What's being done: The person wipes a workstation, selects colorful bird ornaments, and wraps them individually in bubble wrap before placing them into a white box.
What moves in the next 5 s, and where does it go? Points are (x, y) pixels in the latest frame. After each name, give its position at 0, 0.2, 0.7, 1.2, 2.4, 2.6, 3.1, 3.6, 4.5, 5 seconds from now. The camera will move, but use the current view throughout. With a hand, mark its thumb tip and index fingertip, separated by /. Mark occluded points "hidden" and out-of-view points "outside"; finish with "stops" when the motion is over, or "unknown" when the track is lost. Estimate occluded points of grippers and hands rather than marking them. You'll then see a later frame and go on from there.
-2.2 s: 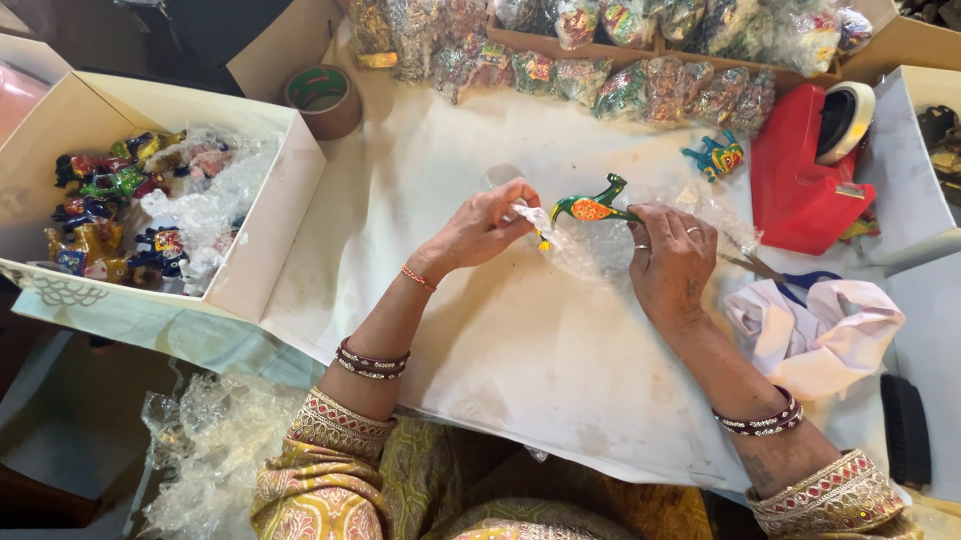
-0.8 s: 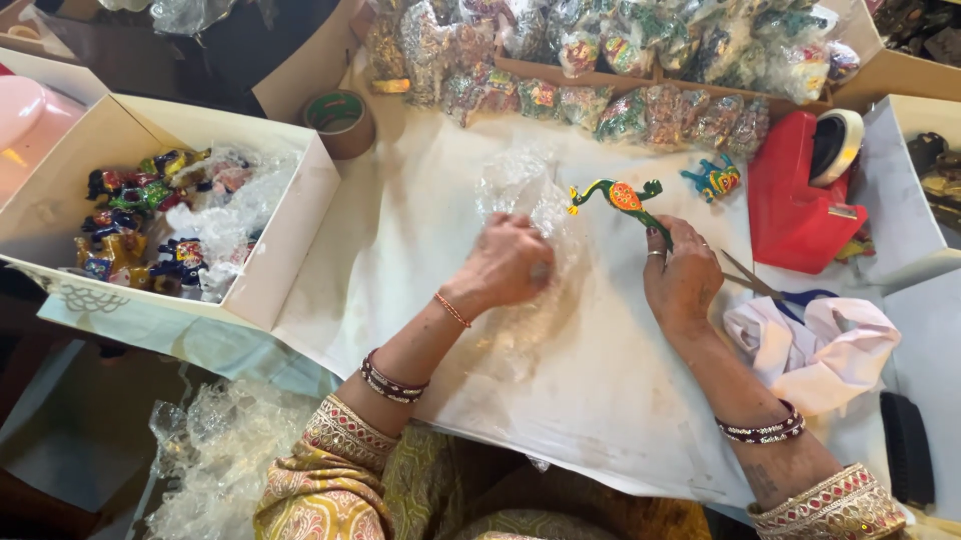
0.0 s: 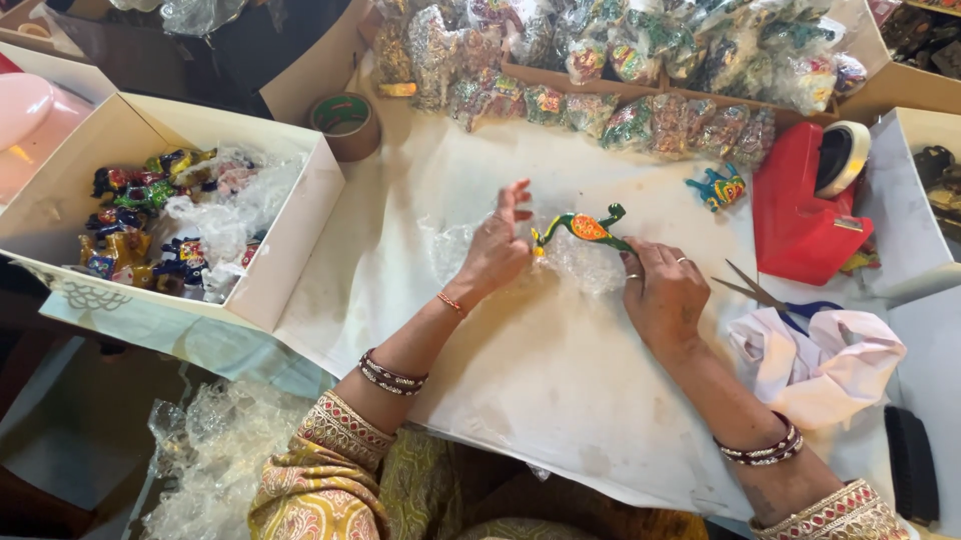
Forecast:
green and orange peacock ornament: (589, 228) (615, 227) (669, 196) (618, 227) (624, 220) (624, 221) (638, 216) (648, 213) (654, 207) (571, 255)
clear bubble wrap sheet: (541, 255) (563, 253) (571, 245) (564, 259) (541, 248) (545, 259) (574, 262) (581, 263) (577, 256) (593, 253)
left hand: (522, 240)/(529, 181) (523, 229)/(532, 205) (564, 297)/(584, 267) (528, 297)/(541, 254) (434, 253)/(435, 247) (399, 263)/(401, 248) (563, 316)/(564, 266) (470, 333)/(482, 286) (506, 230)/(502, 223) (495, 220)/(490, 218)
right hand: (630, 253)/(630, 239) (660, 253)/(655, 238) (679, 237)/(679, 224) (659, 257)/(660, 243) (661, 262)/(664, 242) (661, 258)/(663, 241) (676, 250)/(678, 240) (679, 245)/(687, 237) (688, 241)/(691, 229) (621, 276)/(610, 257)

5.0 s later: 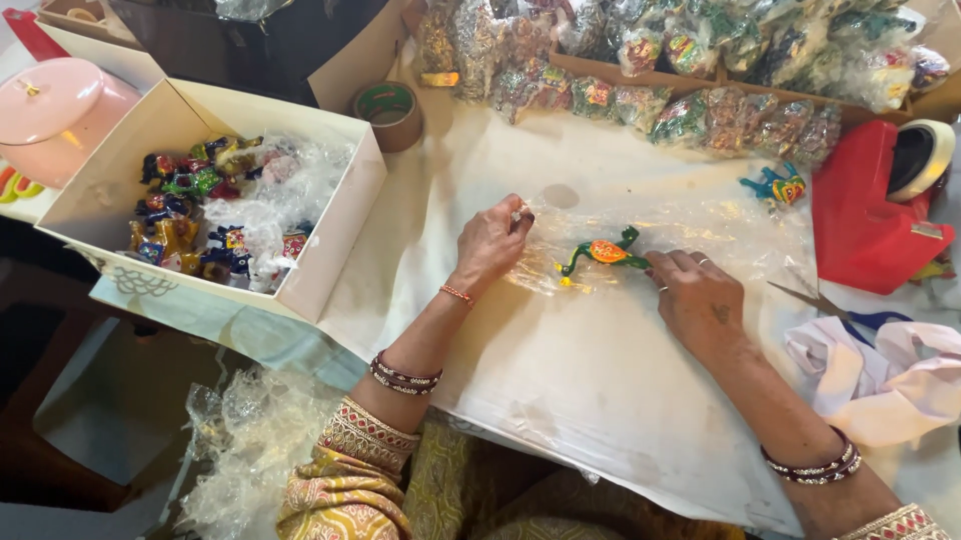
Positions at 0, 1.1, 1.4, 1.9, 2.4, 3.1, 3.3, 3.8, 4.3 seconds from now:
green and orange peacock ornament: (608, 252) (629, 245) (630, 244) (640, 235) (587, 250) (575, 251) (581, 251) stops
clear bubble wrap sheet: (631, 251) (655, 239) (661, 240) (657, 243) (641, 248) (640, 250) (639, 250) (625, 235) (635, 234)
left hand: (530, 215)/(524, 213) (538, 273)/(535, 262) (529, 285)/(521, 272) (552, 296)/(554, 232) (556, 305)/(557, 208) (561, 277)/(569, 227) (581, 309)/(581, 281) (581, 270)/(580, 255) (566, 262)/(568, 249)
right hand: (660, 276)/(649, 255) (674, 269)/(671, 255) (672, 269)/(674, 255) (686, 262)/(683, 246) (644, 273)/(628, 253) (654, 245)/(647, 236) (677, 226)/(670, 228) (600, 288)/(618, 252) (626, 261)/(623, 251)

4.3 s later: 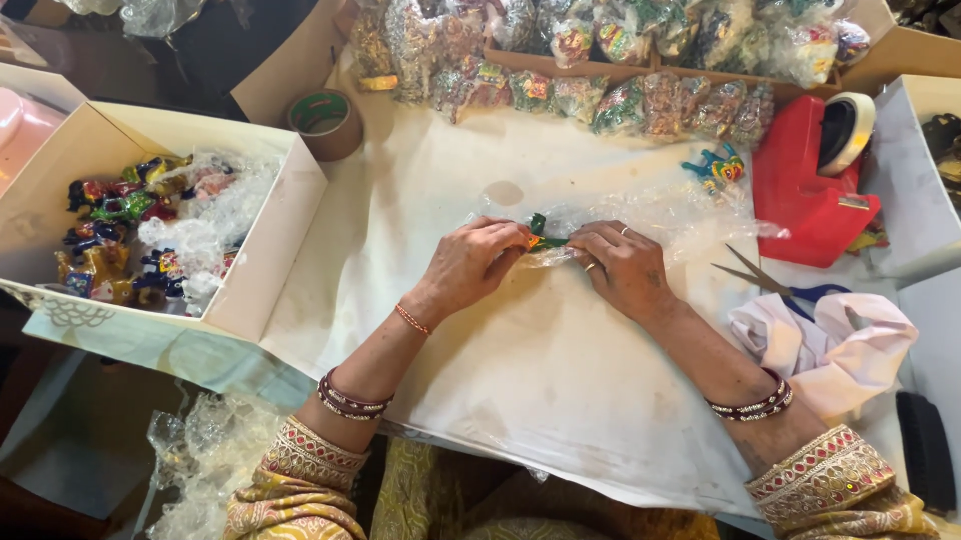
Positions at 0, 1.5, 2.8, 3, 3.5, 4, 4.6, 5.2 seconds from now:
green and orange peacock ornament: (535, 241) (522, 243) (530, 236) (540, 238) (563, 241) (567, 240) (569, 236) (571, 233)
clear bubble wrap sheet: (586, 225) (576, 220) (587, 214) (604, 213) (609, 227) (628, 228) (616, 225) (608, 218)
left hand: (520, 258)/(521, 245) (491, 294)/(493, 279) (516, 225)/(524, 221) (550, 260)/(555, 235) (548, 246)/(547, 238) (557, 243)/(543, 241) (550, 237)/(555, 233) (551, 233)/(548, 237)
right hand: (579, 253)/(575, 243) (572, 247)/(585, 251) (568, 252)/(587, 253) (568, 251)/(585, 254) (639, 199)/(629, 195) (653, 301)/(651, 259) (677, 249)/(677, 242) (653, 205)/(653, 180)

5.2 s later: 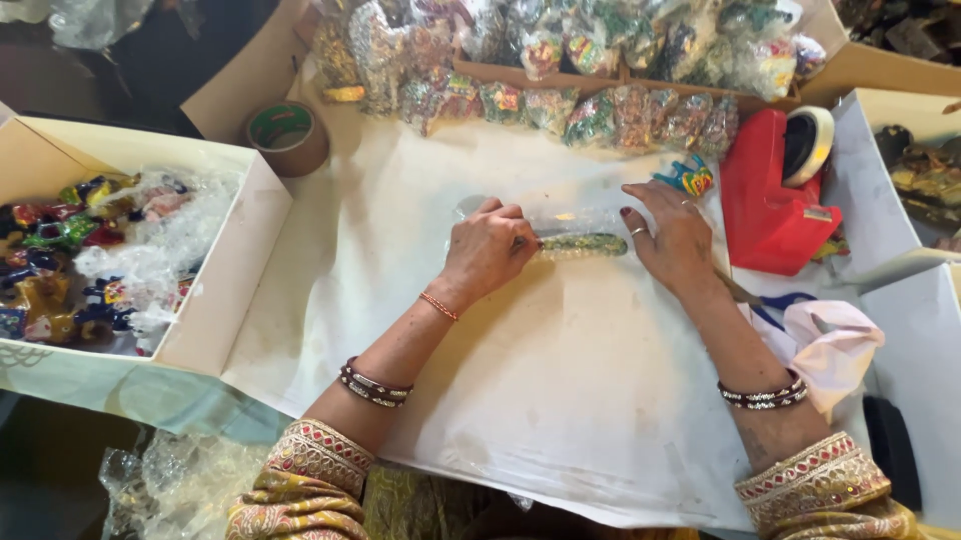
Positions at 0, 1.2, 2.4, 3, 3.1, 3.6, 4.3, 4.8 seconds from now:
clear bubble wrap sheet: (586, 228) (565, 238) (579, 243) (578, 245) (575, 245) (586, 254) (601, 251) (599, 253)
left hand: (530, 243)/(526, 248) (530, 244)/(538, 241) (544, 246)/(546, 234) (534, 245)/(540, 230) (534, 240)/(541, 229) (578, 257)/(587, 241) (574, 256)/(578, 254) (572, 254)/(576, 254)
right hand: (628, 215)/(628, 190) (589, 261)/(575, 253) (603, 252)/(591, 243) (607, 251)/(591, 243) (608, 251)/(591, 243) (609, 256)/(594, 244) (660, 213)/(659, 197) (657, 250)/(676, 197)

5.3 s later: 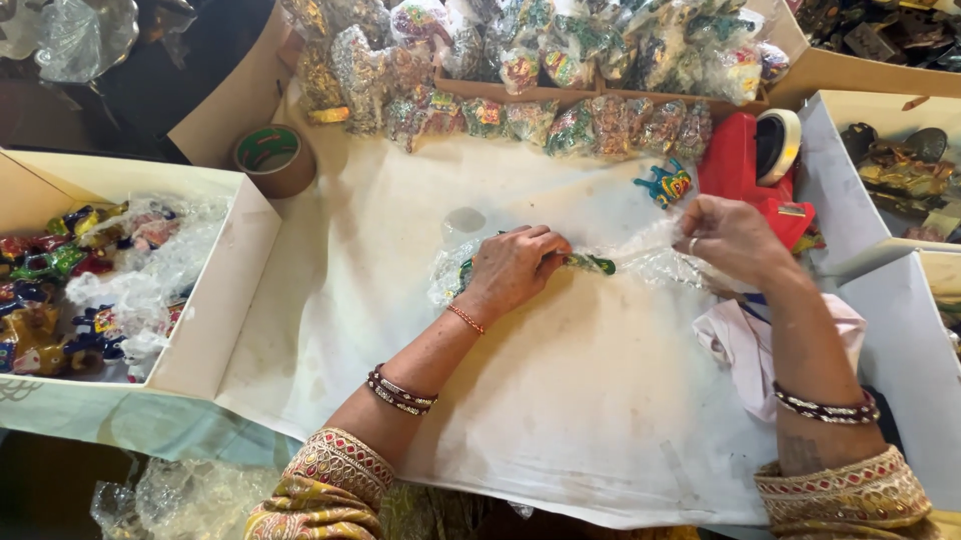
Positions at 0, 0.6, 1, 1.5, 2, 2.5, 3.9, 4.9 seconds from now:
green and orange peacock ornament: (541, 260) (539, 259) (539, 257) (539, 258) (544, 257) (543, 258) (541, 258) (495, 265)
clear bubble wrap sheet: (593, 260) (576, 260) (574, 258) (575, 258) (577, 258) (580, 260) (575, 258) (534, 267)
left hand: (560, 258)/(564, 254) (560, 261)/(566, 256) (559, 259)/(566, 255) (563, 257)/(567, 252) (561, 258)/(567, 253) (561, 259)/(565, 255) (560, 258)/(562, 255) (465, 239)/(445, 235)
right hand: (676, 247)/(685, 235) (593, 279)/(591, 241) (601, 251)/(610, 204) (617, 259)/(614, 249) (601, 270)/(611, 269) (622, 283)/(650, 267) (589, 252)/(606, 238) (585, 267)/(580, 256)

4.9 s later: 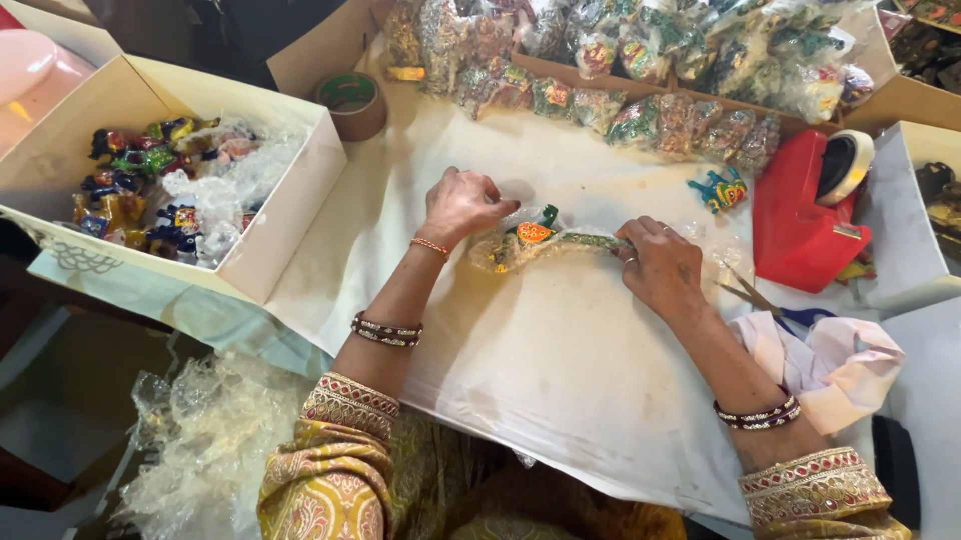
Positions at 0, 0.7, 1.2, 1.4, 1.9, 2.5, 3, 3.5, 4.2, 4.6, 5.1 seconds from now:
green and orange peacock ornament: (536, 234) (541, 233) (553, 226) (545, 230) (537, 229) (537, 230) (536, 237) (552, 236) (567, 232) (562, 230) (559, 232)
clear bubble wrap sheet: (574, 243) (575, 240) (584, 234) (577, 238) (584, 236) (579, 236) (579, 237) (590, 235) (613, 236) stops
left hand: (513, 205)/(494, 200) (533, 226)/(522, 222) (548, 224)/(542, 222) (534, 223)/(534, 216) (528, 240)/(518, 226) (501, 225)/(493, 216) (502, 215)/(496, 212) (500, 211)/(494, 206) (566, 284)/(540, 247) (540, 248)/(535, 238) (522, 273)/(503, 246)
right hand: (623, 251)/(621, 240) (627, 252)/(624, 239) (625, 251)/(622, 238) (640, 237)/(632, 222) (663, 237)/(656, 226) (625, 254)/(626, 239) (628, 258)/(618, 243) (649, 261)/(640, 248) (653, 264)/(647, 248) stops

